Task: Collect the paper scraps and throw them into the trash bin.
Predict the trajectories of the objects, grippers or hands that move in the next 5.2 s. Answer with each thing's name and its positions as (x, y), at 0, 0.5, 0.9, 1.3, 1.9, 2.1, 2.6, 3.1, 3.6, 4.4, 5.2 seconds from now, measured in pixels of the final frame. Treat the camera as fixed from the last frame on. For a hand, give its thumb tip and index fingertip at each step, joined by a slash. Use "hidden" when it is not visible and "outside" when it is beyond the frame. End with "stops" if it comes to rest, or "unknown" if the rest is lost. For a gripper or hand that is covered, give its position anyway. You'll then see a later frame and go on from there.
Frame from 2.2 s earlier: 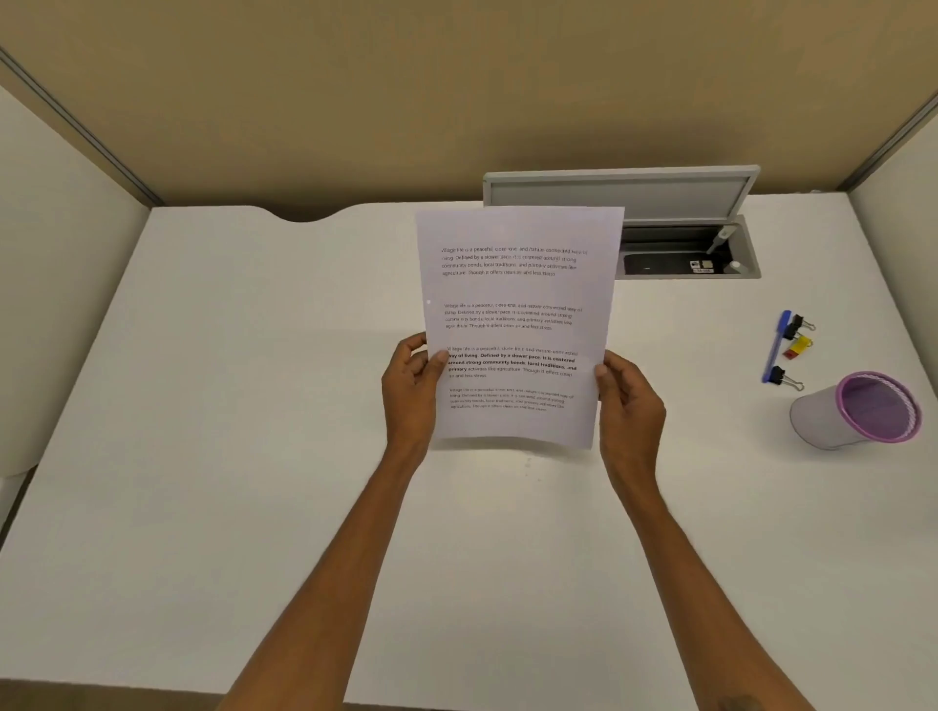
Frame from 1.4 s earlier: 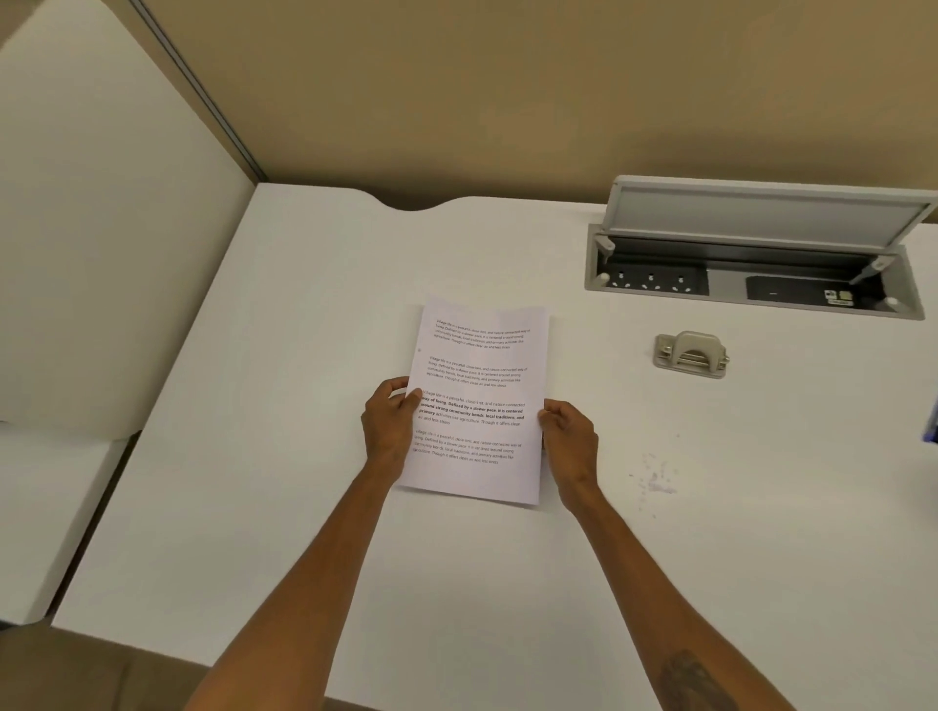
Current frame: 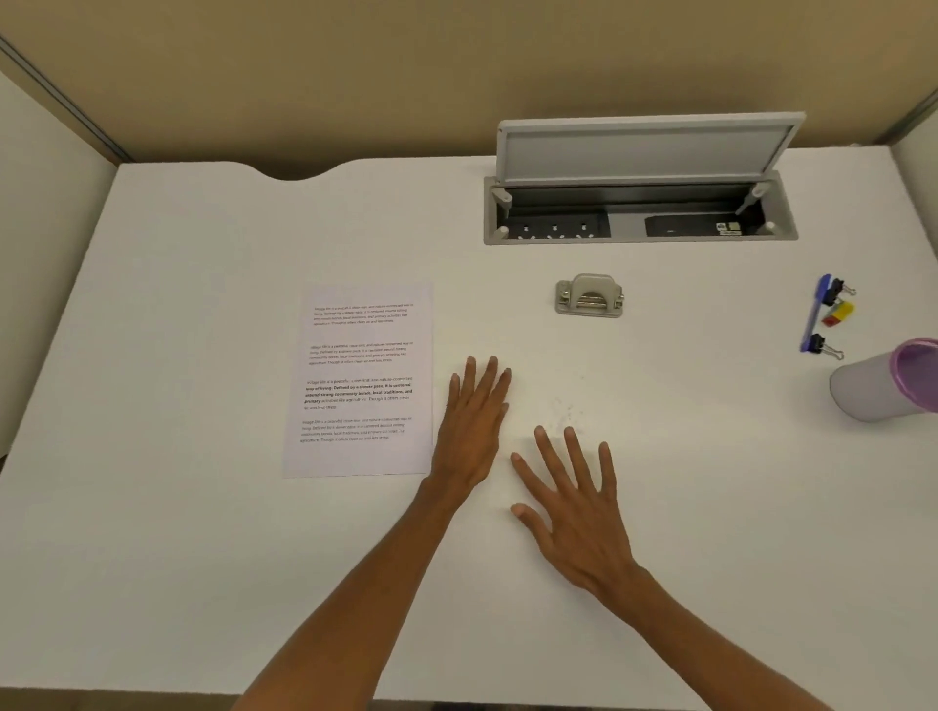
bunch of paper scraps: (566, 419) (568, 422) (582, 415) (582, 416) (583, 414) (581, 415) (584, 414) (583, 411) (579, 408) (583, 421) (577, 420)
left hand: (500, 404)/(502, 369) (510, 417)/(503, 380) (571, 425)/(552, 383) (572, 443)/(528, 404) (570, 445)/(531, 407) (581, 443)/(553, 402) (579, 453)/(555, 407) (578, 452)/(546, 408) (576, 451)/(552, 410) (572, 433)/(557, 392) (543, 428)/(531, 387)
right hand: (519, 504)/(523, 450) (586, 432)/(587, 386) (599, 429)/(594, 376) (598, 411)/(599, 361) (610, 413)/(603, 368) (603, 436)/(593, 390) (606, 471)/(587, 425) (612, 439)/(615, 394) (588, 455)/(596, 409) (612, 426)/(607, 398) (580, 434)/(567, 406)

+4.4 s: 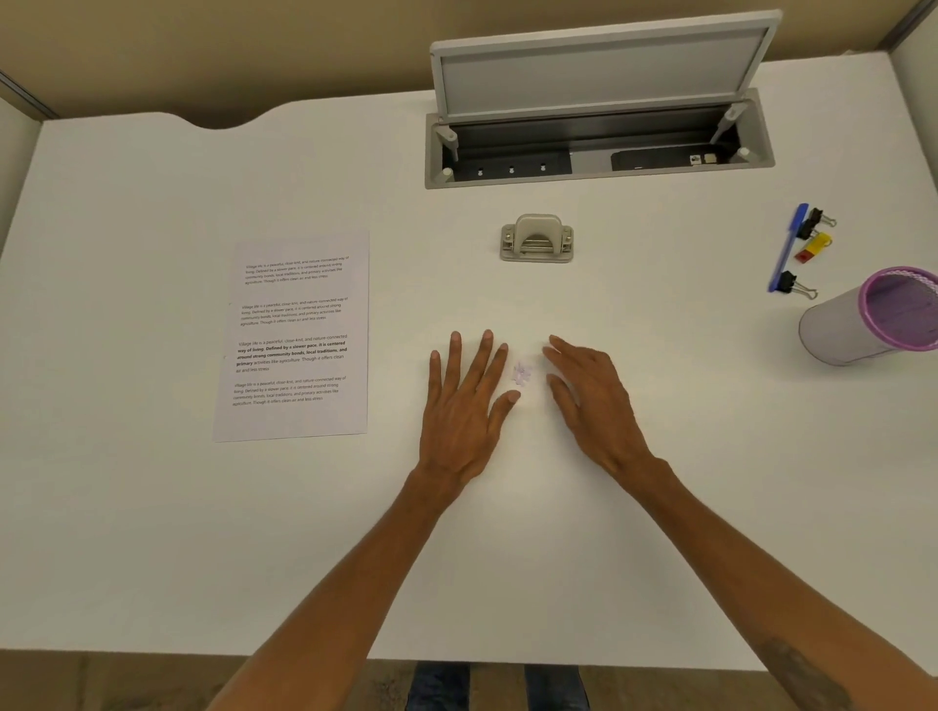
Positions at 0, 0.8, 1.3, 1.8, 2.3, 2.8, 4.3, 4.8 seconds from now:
bunch of paper scraps: (522, 374) (516, 374) (519, 378) (540, 367) (560, 356) (666, 318) (885, 317) (885, 317)
left hand: (508, 387)/(496, 345) (483, 383)/(470, 340) (492, 387)/(477, 343) (492, 387)/(474, 342) (492, 389)/(477, 342) (483, 374)/(475, 350) (484, 368)/(469, 326) (483, 369)/(469, 326)
right hand: (554, 379)/(550, 349) (518, 388)/(506, 359) (535, 389)/(522, 382) (534, 384)/(518, 373) (564, 354)/(559, 348) (672, 316)/(670, 305) outside outside

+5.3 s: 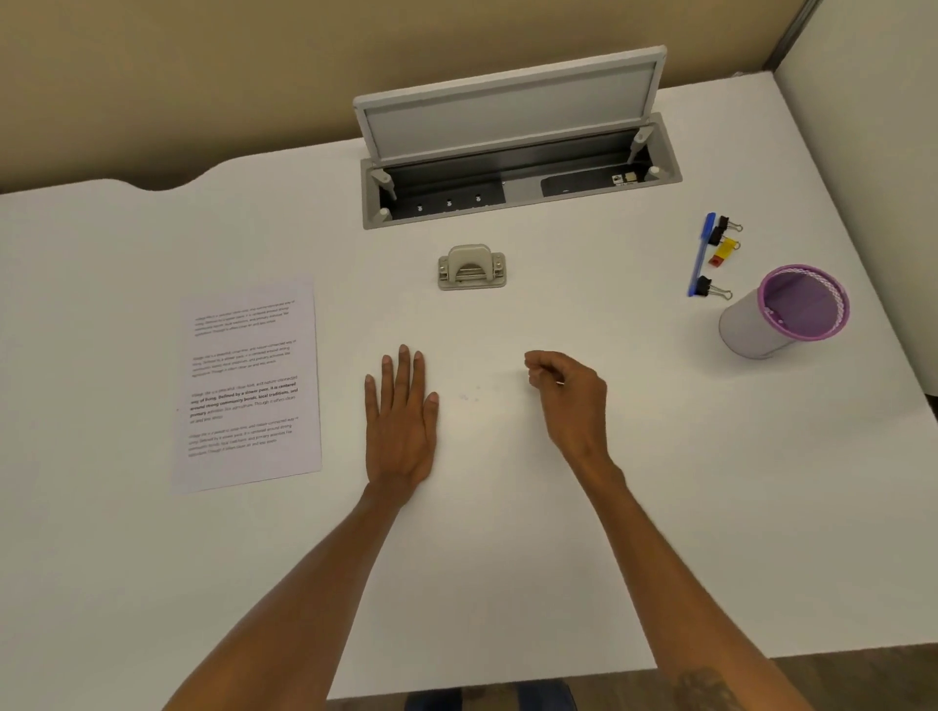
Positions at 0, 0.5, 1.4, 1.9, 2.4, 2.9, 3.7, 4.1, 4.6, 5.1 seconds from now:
bunch of paper scraps: (471, 396) (471, 396) (473, 385) (474, 378) (481, 381) (472, 386) (494, 376) (477, 380) (476, 387) (502, 370)
right hand: (540, 376)/(526, 362) (472, 416)/(511, 366) (466, 427)/(474, 380) (474, 390)/(477, 370) (479, 392)/(477, 373) (469, 382)/(469, 378) (502, 373)/(500, 365) (475, 380)/(476, 374) (480, 383)/(476, 387) (510, 368)/(503, 366)

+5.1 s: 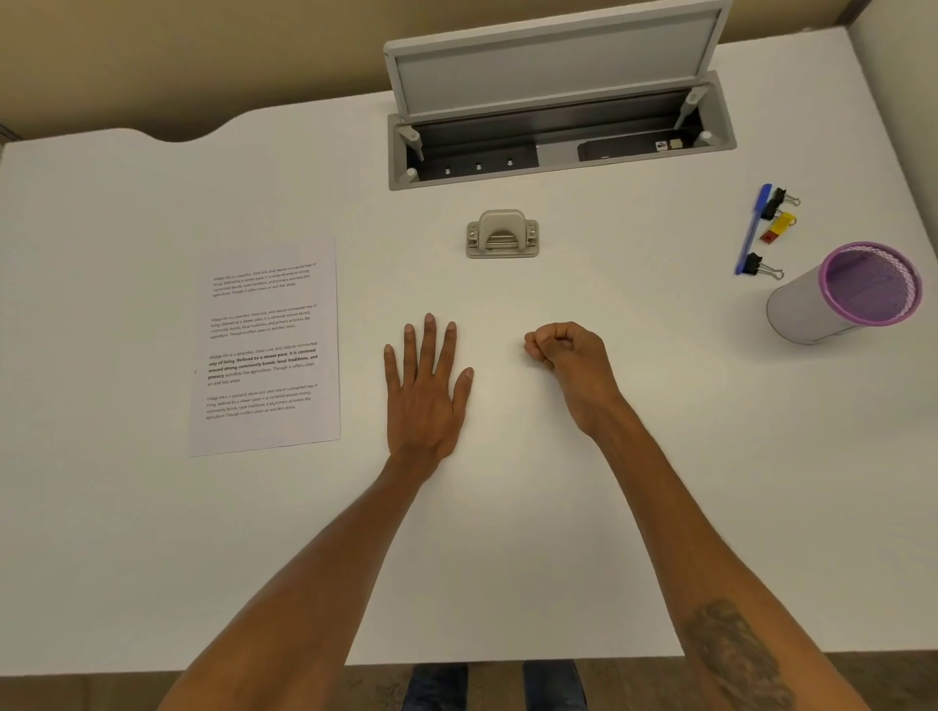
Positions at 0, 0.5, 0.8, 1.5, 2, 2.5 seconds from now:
bunch of paper scraps: (531, 344) (626, 316) (792, 272) (859, 261) hidden hidden
right hand: (541, 342)/(533, 339) (642, 320)/(639, 308) (803, 274)/(804, 268) (892, 280)/(867, 254) (858, 294)/(885, 231) (865, 304)/outside

